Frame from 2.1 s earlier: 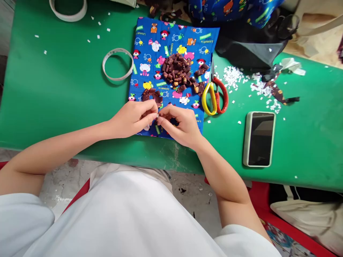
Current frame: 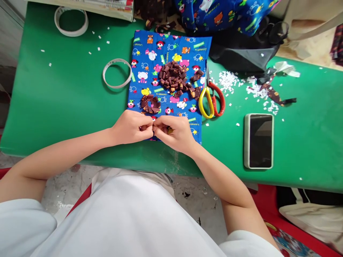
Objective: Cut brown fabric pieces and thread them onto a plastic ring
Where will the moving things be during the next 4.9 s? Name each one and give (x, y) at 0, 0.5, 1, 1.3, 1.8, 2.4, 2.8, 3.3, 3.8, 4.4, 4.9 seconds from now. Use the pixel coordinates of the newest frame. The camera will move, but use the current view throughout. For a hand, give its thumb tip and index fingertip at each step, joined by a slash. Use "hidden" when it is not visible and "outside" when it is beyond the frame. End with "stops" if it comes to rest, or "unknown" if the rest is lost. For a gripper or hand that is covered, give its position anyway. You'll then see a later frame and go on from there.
small brown fabric piece: (154, 126) (154, 123) (155, 121) (155, 120) (156, 120) (155, 121) (155, 117) (156, 121) stops
left hand: (147, 126)/(143, 132) (150, 126)/(145, 132) (152, 122)/(149, 128) (152, 121)/(149, 127) (153, 121)/(151, 125) (152, 124)/(149, 128) (152, 120)/(149, 123) (153, 122)/(151, 126) (151, 123)/(149, 127) (149, 124)/(143, 130) (148, 125)/(147, 129)
right hand: (156, 127)/(155, 133) (157, 128)/(158, 132) (156, 124)/(156, 129) (155, 124)/(155, 129) (155, 124)/(156, 127) (157, 124)/(156, 129) (158, 121)/(158, 126) (159, 124)/(159, 130) stops

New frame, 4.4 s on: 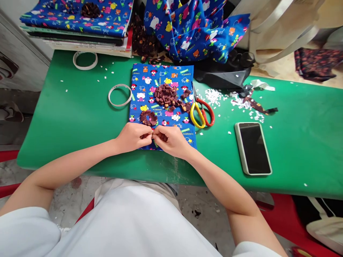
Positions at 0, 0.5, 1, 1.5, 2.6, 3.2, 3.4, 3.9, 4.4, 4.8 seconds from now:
small brown fabric piece: (153, 133) (153, 133) (154, 133) (154, 135) (154, 126) (155, 128) (155, 128) (155, 129) (152, 129) (152, 128)
left hand: (149, 135)/(145, 141) (149, 136)/(148, 139) (151, 135)/(150, 140) (150, 136)/(150, 140) (153, 130)/(152, 134) (152, 129)/(151, 133) (152, 130)/(151, 134) (153, 130)/(152, 134) (149, 129)/(151, 131) (150, 130)/(151, 131)
right hand: (155, 137)/(158, 141) (156, 137)/(158, 141) (154, 137)/(158, 140) (156, 137)/(158, 140) (157, 127)/(152, 128) (156, 129)/(157, 132) (156, 130)/(157, 133) (157, 130)/(159, 133) (206, 100)/(207, 102) (211, 98)/(213, 103)

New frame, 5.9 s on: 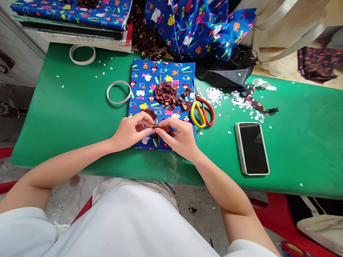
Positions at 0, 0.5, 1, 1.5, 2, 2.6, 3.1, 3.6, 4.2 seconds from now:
white tape roll: (118, 92) (118, 92) (118, 92) (118, 92) (118, 92) (118, 92) (118, 92) (119, 90) (128, 82)
scissors with red and yellow handles: (200, 106) (200, 106) (200, 106) (200, 106) (200, 106) (200, 106) (200, 106) (201, 99) (207, 94)
small brown fabric piece: (154, 127) (156, 127) (159, 137) (161, 112) (147, 110) (148, 112) hidden hidden hidden
left hand: (154, 131)/(151, 127) (153, 128)/(153, 129) (154, 136)/(157, 138) (139, 111)/(143, 107) (139, 113)/(143, 111) (139, 115)/(146, 116) (142, 122)/(149, 121) (122, 100)/(123, 96) (125, 95)/(128, 88)
right hand: (155, 129)/(157, 130) (158, 128)/(157, 129) (156, 140)/(159, 140) (163, 111)/(166, 117) (152, 110)/(151, 115) (152, 111)/(150, 116) (159, 104)/(158, 102) (195, 102)/(202, 99) (199, 102)/(205, 102)

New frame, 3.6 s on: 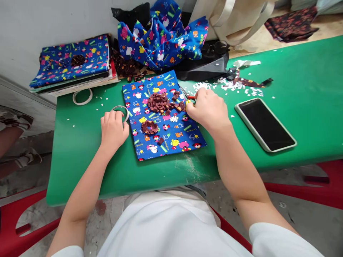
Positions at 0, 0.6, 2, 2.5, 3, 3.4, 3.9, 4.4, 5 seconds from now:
white tape roll: (120, 115) (125, 108) (135, 115) stops
scissors with red and yellow handles: (193, 99) (196, 93) (159, 124) (160, 123) (159, 124) (161, 122) (160, 124) (160, 123) (162, 120)
left hand: (124, 122)/(124, 119) (126, 118)/(126, 112) (136, 126)/(135, 117) (138, 125)/(134, 118) (136, 125)/(135, 119) (137, 125)/(134, 119) (136, 125)/(134, 120) (136, 125)/(135, 120) (138, 126)/(140, 122)
right hand: (188, 103)/(194, 98) (193, 102)/(198, 99) (158, 124)/(165, 121) (160, 124)/(166, 120) (157, 127)/(163, 122) (160, 125)/(165, 121) (159, 127)/(164, 122) (158, 126)/(164, 122) (154, 126)/(165, 122)

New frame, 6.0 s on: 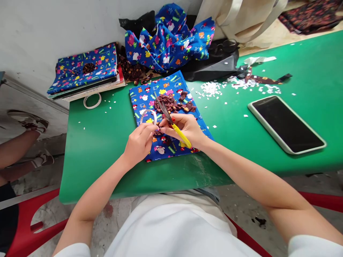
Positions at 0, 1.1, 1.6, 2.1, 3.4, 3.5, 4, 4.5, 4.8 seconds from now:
white tape roll: (148, 119) (145, 118) (145, 117) (142, 116) (143, 117) (143, 117) (144, 117) stops
scissors with red and yellow handles: (171, 124) (166, 140) (168, 156) (169, 127) stops
left hand: (152, 133)/(158, 130) (149, 130)/(154, 123) (149, 129)/(154, 122) (146, 128)/(147, 120) (146, 129)/(148, 121) (146, 128)/(148, 121) (146, 129)/(150, 122) stops
right hand: (158, 134)/(162, 130) (159, 145)/(167, 142) (167, 155)/(175, 152) (164, 130)/(176, 129) (165, 129)/(175, 129) (165, 129)/(175, 129) (165, 129)/(175, 130) (166, 131)/(174, 131) (168, 131)/(174, 131)

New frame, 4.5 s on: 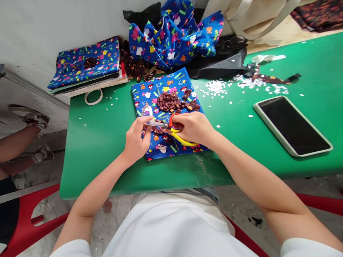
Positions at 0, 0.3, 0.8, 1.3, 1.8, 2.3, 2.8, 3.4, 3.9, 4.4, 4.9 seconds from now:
white tape roll: (147, 116) (148, 116) (148, 116) (148, 116) (148, 116) (148, 115) (148, 115) (149, 116) (149, 116) (146, 115) (137, 113)
scissors with red and yellow handles: (169, 126) (169, 126) (169, 127) (169, 127) (169, 127) (169, 127) (169, 127) (169, 127) (170, 126) (171, 125) (175, 114)
left hand: (148, 127)/(153, 120) (149, 127)/(153, 121) (149, 128)/(154, 121) (149, 128)/(154, 121) (148, 128)/(154, 121) (149, 128)/(154, 122) (149, 129)/(156, 123) (149, 128)/(157, 125) (150, 129)/(156, 125) (148, 126)/(151, 119) (142, 123)/(145, 116)
right hand: (168, 129)/(176, 129) (170, 129)/(176, 129) (176, 129)/(176, 129) (175, 129)/(176, 130) (175, 129)/(175, 129) (174, 128)/(173, 127) (171, 129)/(174, 128) (166, 129)/(176, 128) (166, 129)/(175, 128) (167, 125)/(176, 126) (176, 118)/(177, 117)

